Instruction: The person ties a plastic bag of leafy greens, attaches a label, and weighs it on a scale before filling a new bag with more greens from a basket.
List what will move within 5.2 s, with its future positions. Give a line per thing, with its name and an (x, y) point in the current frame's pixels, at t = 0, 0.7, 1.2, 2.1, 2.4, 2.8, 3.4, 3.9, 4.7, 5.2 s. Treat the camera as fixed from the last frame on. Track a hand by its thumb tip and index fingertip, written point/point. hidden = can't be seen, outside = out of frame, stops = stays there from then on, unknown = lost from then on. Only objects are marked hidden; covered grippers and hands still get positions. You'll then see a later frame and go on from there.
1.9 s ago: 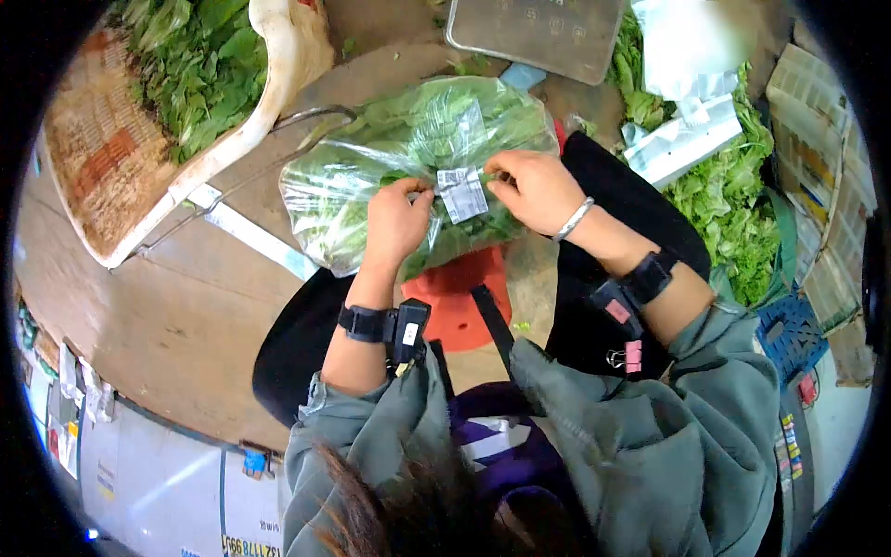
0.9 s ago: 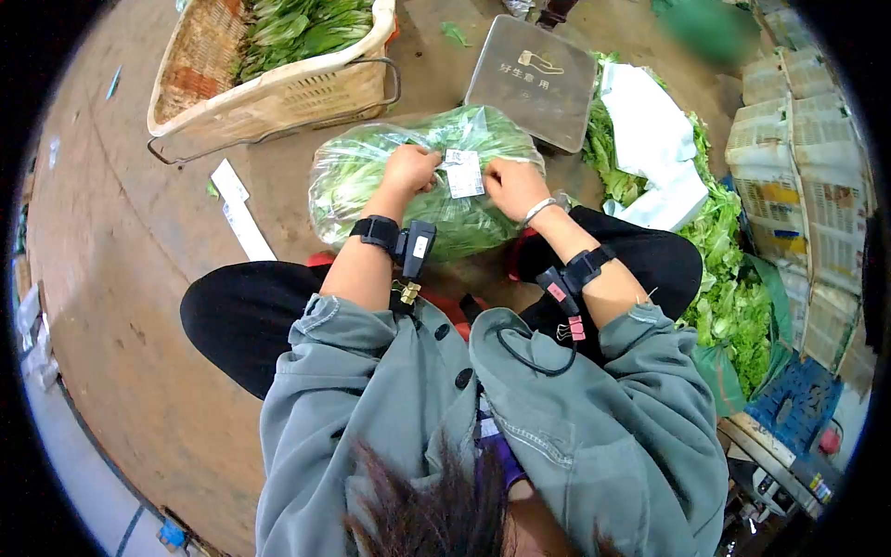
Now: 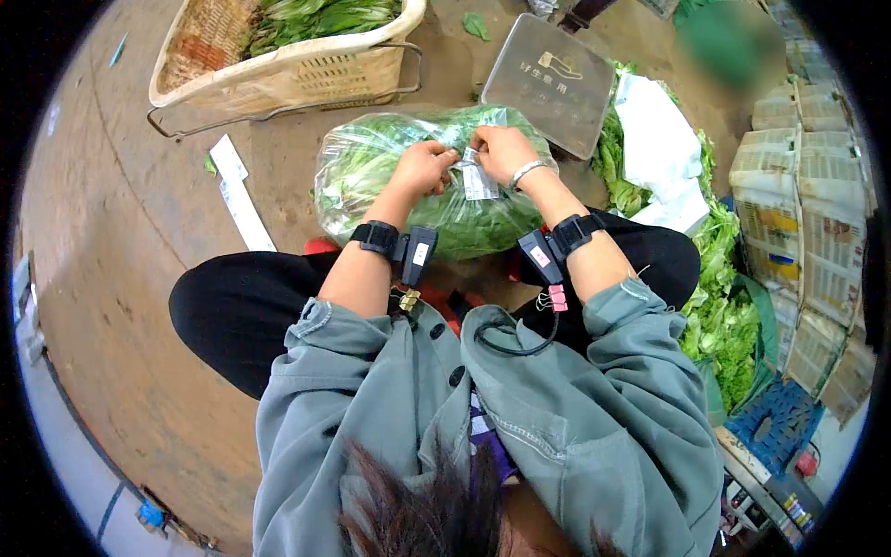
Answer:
clear bag of leafy greens: (432, 181) (430, 181) (430, 184) (432, 179) (434, 180) (438, 175) (443, 174) stops
left hand: (459, 147)/(456, 157) (452, 142)/(453, 155) (455, 152)/(456, 150) (451, 160)/(475, 117) (455, 162)/(474, 132) (462, 159)/(462, 152) (459, 159)/(458, 169) (462, 155)/(459, 168) (471, 160)/(460, 169) (462, 163)/(454, 170)
right hand: (480, 151)/(480, 145) (486, 151)/(484, 150) (493, 151)/(486, 149) (492, 158)/(485, 138) (490, 153)/(482, 129) (484, 151)/(477, 125) (481, 152)/(476, 127) (479, 152)/(477, 127) stops

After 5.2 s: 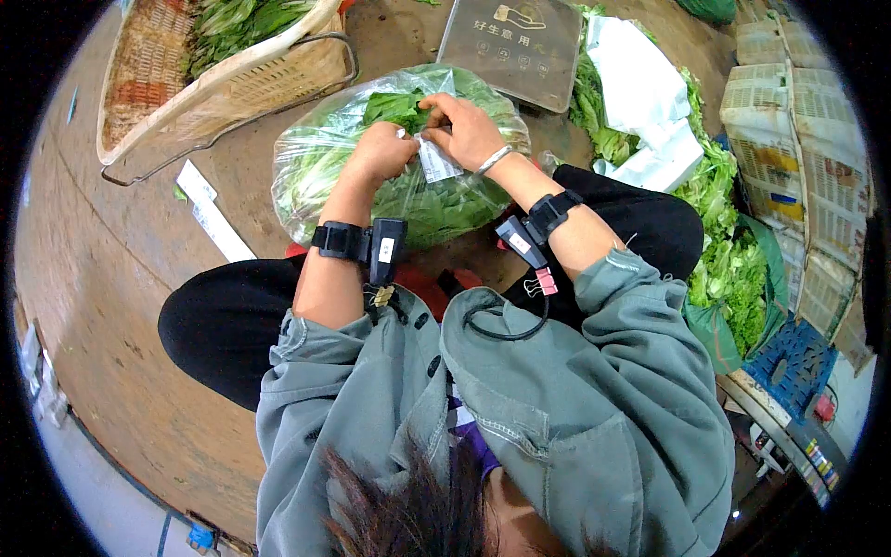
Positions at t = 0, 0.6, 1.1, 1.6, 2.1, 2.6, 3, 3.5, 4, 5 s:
clear bag of leafy greens: (398, 157) (402, 155) (404, 154) (405, 153) (415, 155) (386, 135) (390, 155) (316, 224) hidden hidden
left hand: (414, 144)/(407, 153) (414, 143)/(409, 151) (421, 132)/(405, 144) (417, 136)/(412, 150) (406, 158)/(400, 158) (429, 160)/(411, 161) (434, 151)/(416, 162) (203, 262)/(216, 306) unknown
right hand: (429, 129)/(429, 105) (434, 139)/(460, 128) (436, 133)/(459, 123) (436, 131)/(467, 120) (531, 133)/(536, 118) (453, 138)/(478, 127) (466, 161)/(485, 146) (739, 195)/(737, 188) (722, 67)/(717, 69) (221, 88)/(237, 101)

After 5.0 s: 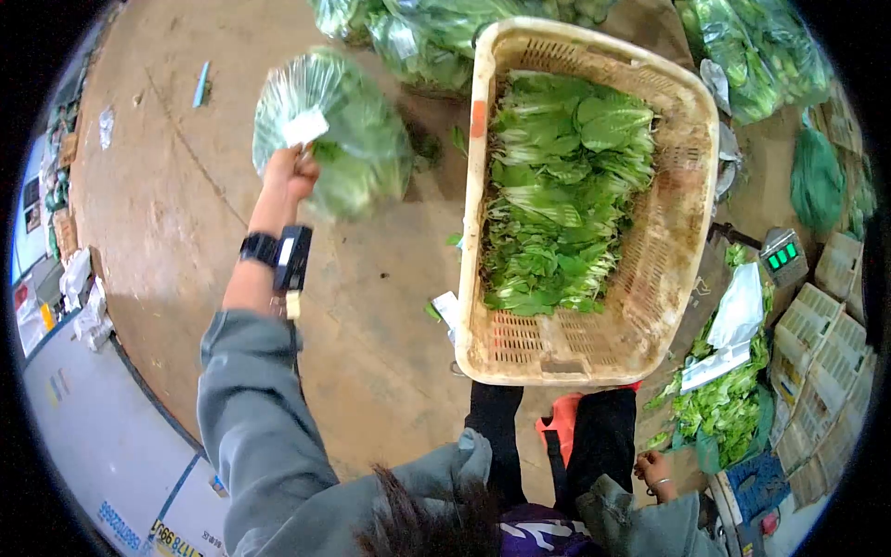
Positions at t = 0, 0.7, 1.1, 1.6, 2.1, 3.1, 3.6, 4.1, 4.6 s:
empty clear plastic bag: hidden hidden hidden hidden hidden (719, 364) (718, 363) (733, 405) (728, 409)
stack of plastic bags: (716, 365) (716, 365) (716, 365) (716, 365) (716, 365) (716, 365) (708, 371) (717, 406) (710, 415)
long white label strip: (526, 404) (526, 404) (526, 404) (526, 404) (479, 360) hidden hidden hidden hidden
left hand: (298, 138)/(307, 138) (422, 279)/(417, 268) (553, 523)/(543, 521) (534, 503)/(536, 504) (486, 373)/(470, 381) (656, 445)/(646, 446) (643, 408)/(635, 411) (645, 414)/(639, 414) (658, 425)/(655, 422)
right hand: (639, 454)/(639, 455) (613, 487)/(632, 478) (641, 487)/(647, 478) (634, 449)/(632, 438) (659, 432)/(662, 421) (690, 381)/(692, 377) (691, 373)/(691, 372) (743, 434)/(740, 433) (723, 433)/(723, 431)

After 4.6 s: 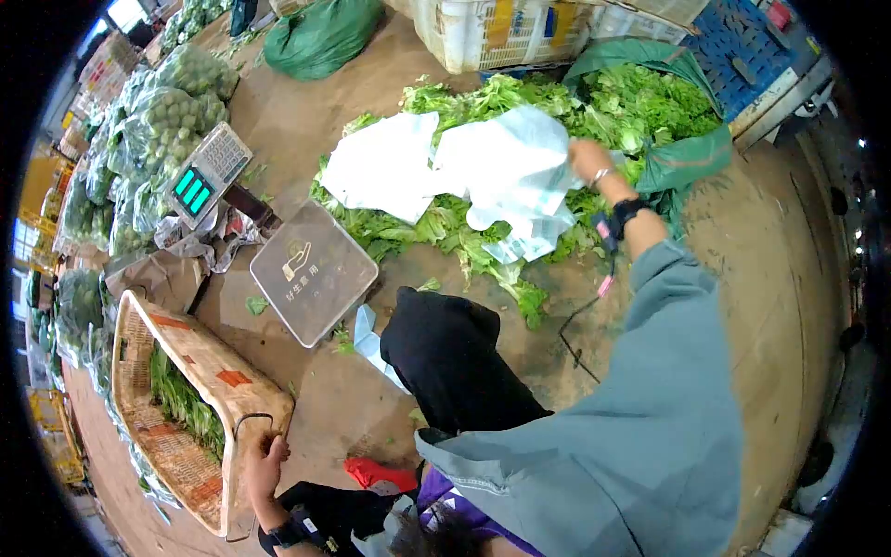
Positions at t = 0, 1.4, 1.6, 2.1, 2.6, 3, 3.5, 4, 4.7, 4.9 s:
empty clear plastic bag: (508, 160) (537, 166) (529, 166) (514, 166) (463, 167) (380, 212) (299, 403) (258, 449) (314, 478) (281, 479)
stack of plastic bags: (523, 202) (531, 232) (531, 237) (531, 226) (529, 214) (554, 173) (506, 193) stops
left hand: (279, 434)/(282, 434) (544, 197)/(528, 173) (513, 178)/(511, 186) (516, 183)/(509, 185) (320, 164)/(332, 153) (228, 246)/(239, 235) (248, 535)/(227, 508) (297, 504)/(275, 511) (262, 496)/(267, 499) (229, 509)/(238, 514)
right hand: (572, 157)/(572, 157) (527, 193)/(539, 205) (507, 202)/(523, 207) (497, 200)/(515, 211) (601, 157)/(604, 166) (499, 260)/(488, 245) (335, 317)/(325, 309) (228, 413)/(228, 408) (293, 399)/(290, 387) (365, 340)/(357, 330)

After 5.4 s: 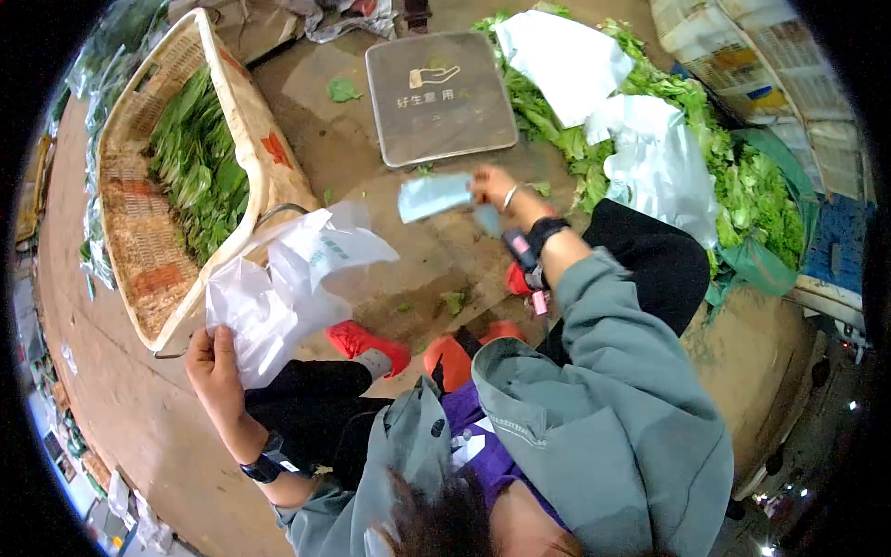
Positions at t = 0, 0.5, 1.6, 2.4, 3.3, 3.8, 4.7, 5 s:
empty clear plastic bag: (290, 285) (363, 371) (393, 333) (410, 360) (444, 296) (437, 361) (401, 294) (324, 315)
light blue paper strip: (443, 196) (764, 376) (764, 376) (764, 376) (764, 376) hidden hidden hidden
left hand: (221, 323)/(229, 338) (308, 364)/(308, 359) (375, 324)/(364, 314) (391, 349)/(360, 324) (395, 306)/(380, 292) (424, 328)/(402, 319) (341, 320)/(328, 305) (201, 384)/(204, 373)
right hand: (466, 171)/(465, 169) (723, 261)/(723, 254) (426, 263)/(428, 263) (371, 293)/(368, 296) (404, 305)/(410, 296) (409, 299)/(420, 305) (409, 257)/(402, 263) (502, 181)/(511, 173)

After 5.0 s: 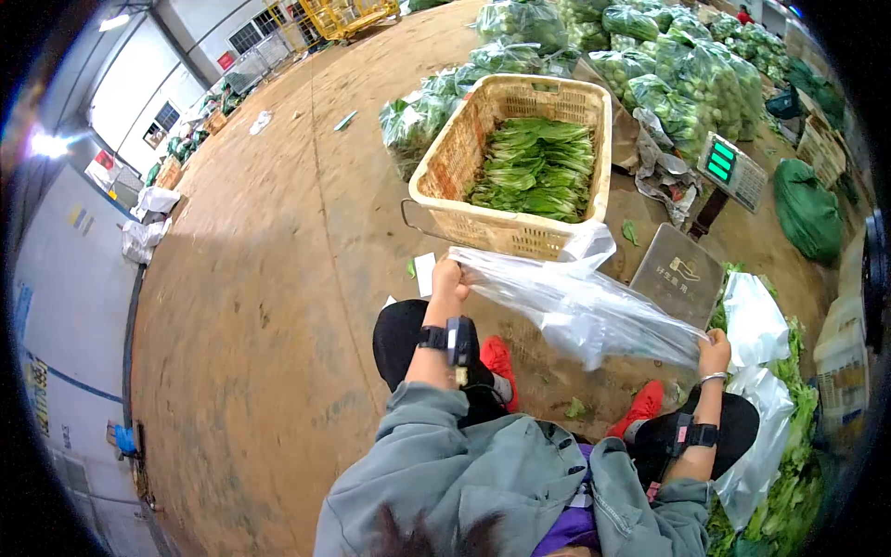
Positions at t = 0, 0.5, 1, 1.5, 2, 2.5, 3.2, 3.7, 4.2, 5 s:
empty clear plastic bag: (578, 304) (627, 344) (657, 298) (618, 372) (620, 350) (616, 351) (622, 357) (624, 354) (600, 341) (590, 343)
left hand: (453, 244)/(463, 244) (619, 339)/(616, 326) (543, 238)/(546, 218) (535, 269)/(546, 276) (533, 285)/(513, 271) (548, 314)/(548, 291) (573, 327)/(569, 283) (556, 292)/(566, 297) (538, 269)/(548, 281) (561, 348)/(563, 311)
right hand: (700, 333)/(705, 335) (638, 322)/(653, 291) (743, 334)/(748, 324) (731, 380)/(730, 376) (720, 334)/(711, 338) (733, 356)/(696, 368) (701, 344)/(678, 348) (705, 352)/(699, 344) (596, 416)/(588, 397) (618, 352)/(619, 343)

